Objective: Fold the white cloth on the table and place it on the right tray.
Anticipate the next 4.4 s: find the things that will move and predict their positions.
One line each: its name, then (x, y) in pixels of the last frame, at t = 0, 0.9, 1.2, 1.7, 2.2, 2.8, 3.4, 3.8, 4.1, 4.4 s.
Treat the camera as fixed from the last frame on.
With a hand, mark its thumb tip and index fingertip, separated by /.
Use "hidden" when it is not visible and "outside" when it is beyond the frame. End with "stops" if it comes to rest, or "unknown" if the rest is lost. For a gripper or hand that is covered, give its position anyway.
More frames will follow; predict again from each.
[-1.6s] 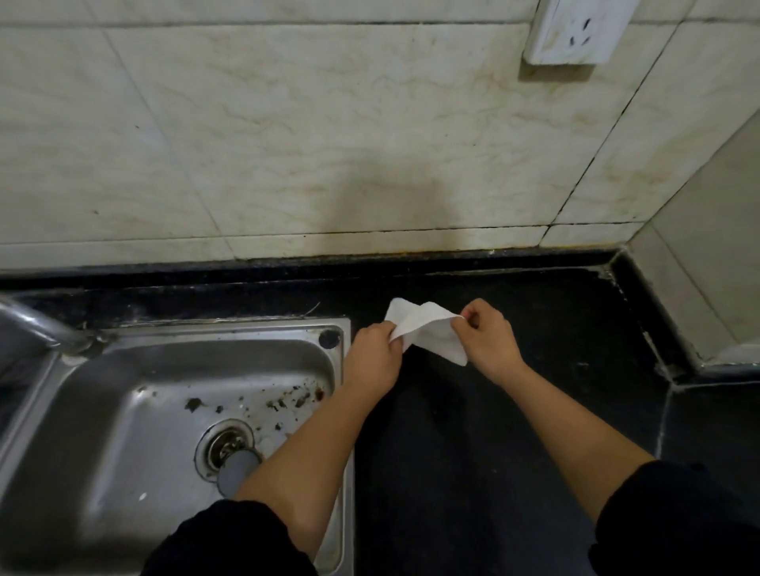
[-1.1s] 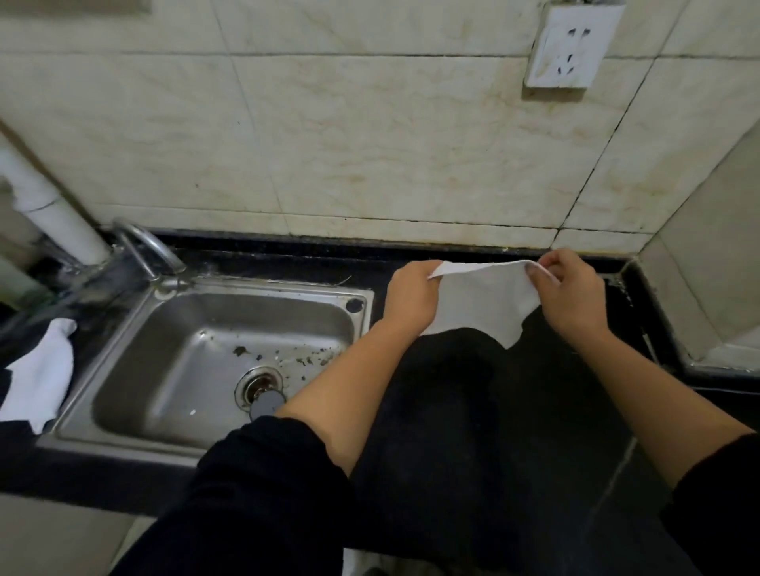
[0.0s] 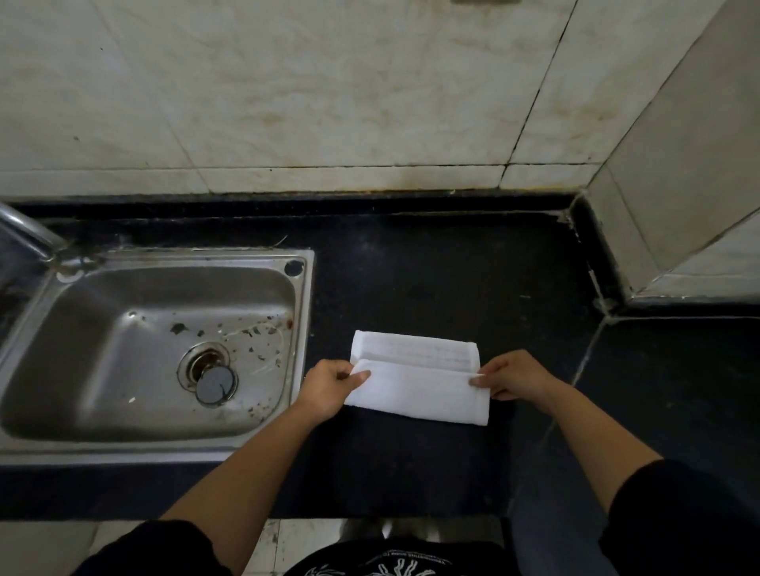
white square cloth: (418, 378) (414, 364) (414, 362) (413, 365) (516, 424) (524, 436) (494, 413) (492, 409) (491, 419) (491, 418)
left hand: (367, 372)/(352, 392) (364, 334)/(353, 347) (360, 343)/(338, 357) (363, 376)/(350, 384) (453, 416)/(440, 410) (460, 429)/(471, 420) (458, 414)/(466, 408) (451, 403)/(460, 407) (466, 420)/(458, 398) (461, 415)/(455, 395)
right hand: (471, 382)/(476, 381) (469, 343)/(473, 345) (476, 350)/(491, 356) (470, 395)/(484, 394) (583, 482)/(582, 484) (591, 484)/(594, 490) (493, 425)/(505, 431) (475, 422)/(471, 423) (525, 432)/(522, 431) (515, 431)/(530, 437)

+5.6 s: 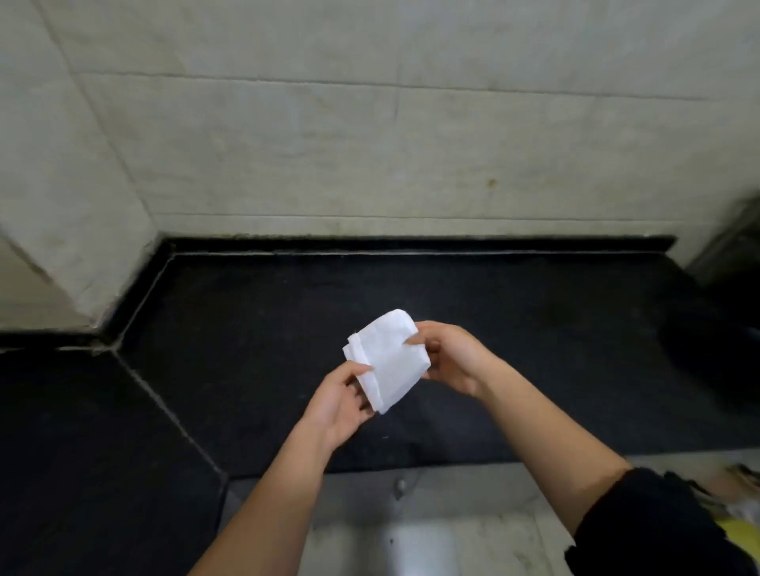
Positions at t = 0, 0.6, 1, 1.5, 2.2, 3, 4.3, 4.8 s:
white square cloth: (387, 359) outside outside outside outside outside hidden hidden
left hand: (372, 371)/(379, 361) (743, 343)/(736, 328) outside outside outside outside outside unknown
right hand: (409, 344)/(396, 336) outside outside outside outside outside outside unknown

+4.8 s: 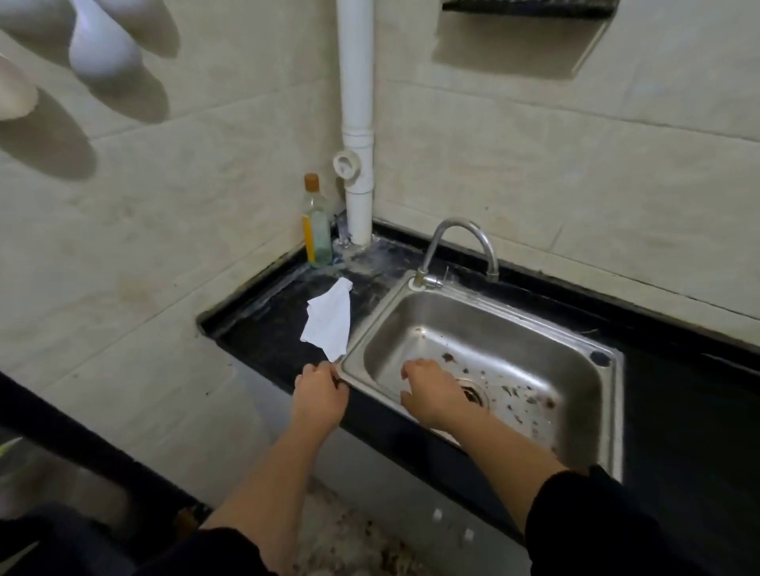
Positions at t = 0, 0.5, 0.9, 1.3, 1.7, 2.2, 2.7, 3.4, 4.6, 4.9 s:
white square cloth: (329, 321) (325, 310) (330, 298) (454, 310) (728, 517) outside hidden outside outside outside
left hand: (339, 382)/(334, 377) (306, 335)/(294, 337) (314, 309)/(315, 314) (419, 305)/(418, 315) (694, 456)/(705, 476) outside outside outside outside outside
right hand: (403, 387)/(404, 371) (333, 354)/(336, 333) (353, 310)/(356, 316) (481, 312)/(481, 300) outside unknown

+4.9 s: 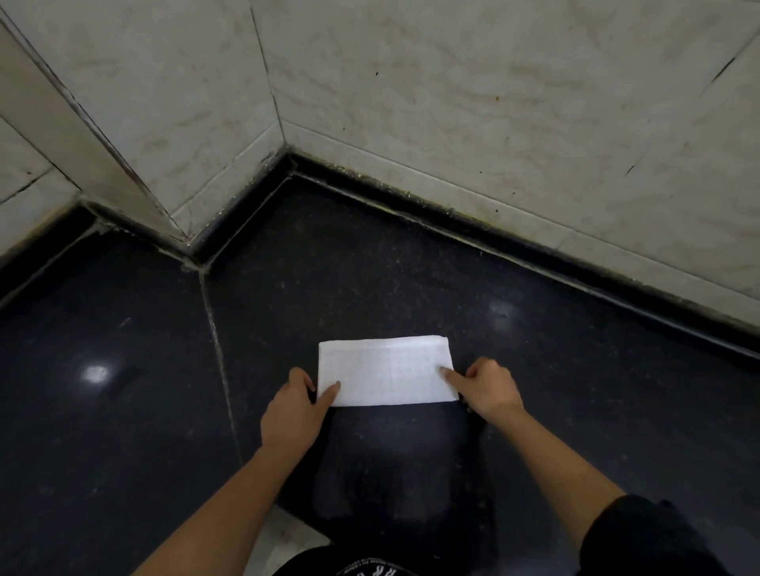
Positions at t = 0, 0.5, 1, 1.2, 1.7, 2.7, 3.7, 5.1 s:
white square cloth: (386, 372) (385, 372) (368, 371) (355, 367) (352, 364) (351, 370) (576, 444) hidden
left hand: (333, 380)/(309, 388) (330, 394)/(308, 393) (322, 399)/(327, 388) (321, 397)/(328, 387) (311, 387)/(323, 388) (321, 395)/(309, 391) (562, 446)/(558, 425) unknown
right hand: (443, 367)/(467, 388) (437, 395)/(451, 399) (396, 378)/(399, 371) (360, 383)/(360, 376) (330, 397)/(327, 390) (366, 371)/(362, 371) (647, 501)/(628, 466) unknown

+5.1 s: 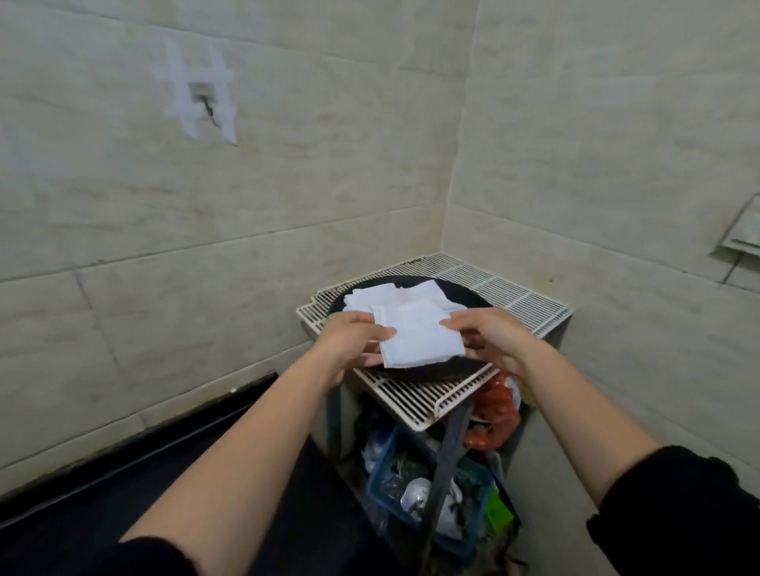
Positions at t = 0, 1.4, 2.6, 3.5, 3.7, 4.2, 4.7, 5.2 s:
white square cloth: (370, 297) (370, 297) (386, 312) (396, 304) (398, 303) (408, 299) stops
white square cloth: (418, 333) (433, 299) (433, 299) (433, 299) (433, 299) (433, 299) (433, 299) (440, 290)
left hand: (394, 336)/(387, 325) (368, 275)/(360, 275) (354, 313)/(366, 315) (361, 278)/(363, 301) (365, 275)/(352, 302) (393, 284)/(383, 267) (411, 314)/(387, 285) (430, 303)/(419, 303)
right hand: (441, 326)/(440, 320) (418, 262)/(420, 259) (363, 298)/(365, 303) (407, 295)/(415, 295) (408, 293)/(419, 293) (419, 268)/(419, 272) (424, 305)/(406, 280) (433, 279)/(441, 283)

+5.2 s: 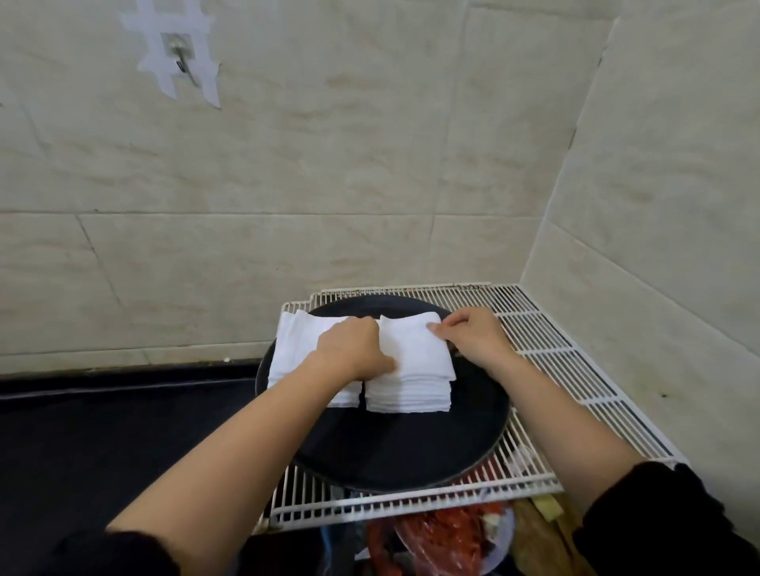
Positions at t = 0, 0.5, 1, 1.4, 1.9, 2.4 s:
left hand: (394, 359)/(371, 354) (371, 357)/(369, 346) (395, 336)/(393, 315) (415, 369)/(404, 325) (419, 419)/(416, 355) (403, 407)/(399, 375)
right hand: (428, 326)/(439, 335) (424, 332)/(434, 335) (447, 308)/(448, 319) (449, 323)/(434, 339) (424, 280)/(415, 298) (383, 295)/(393, 337)

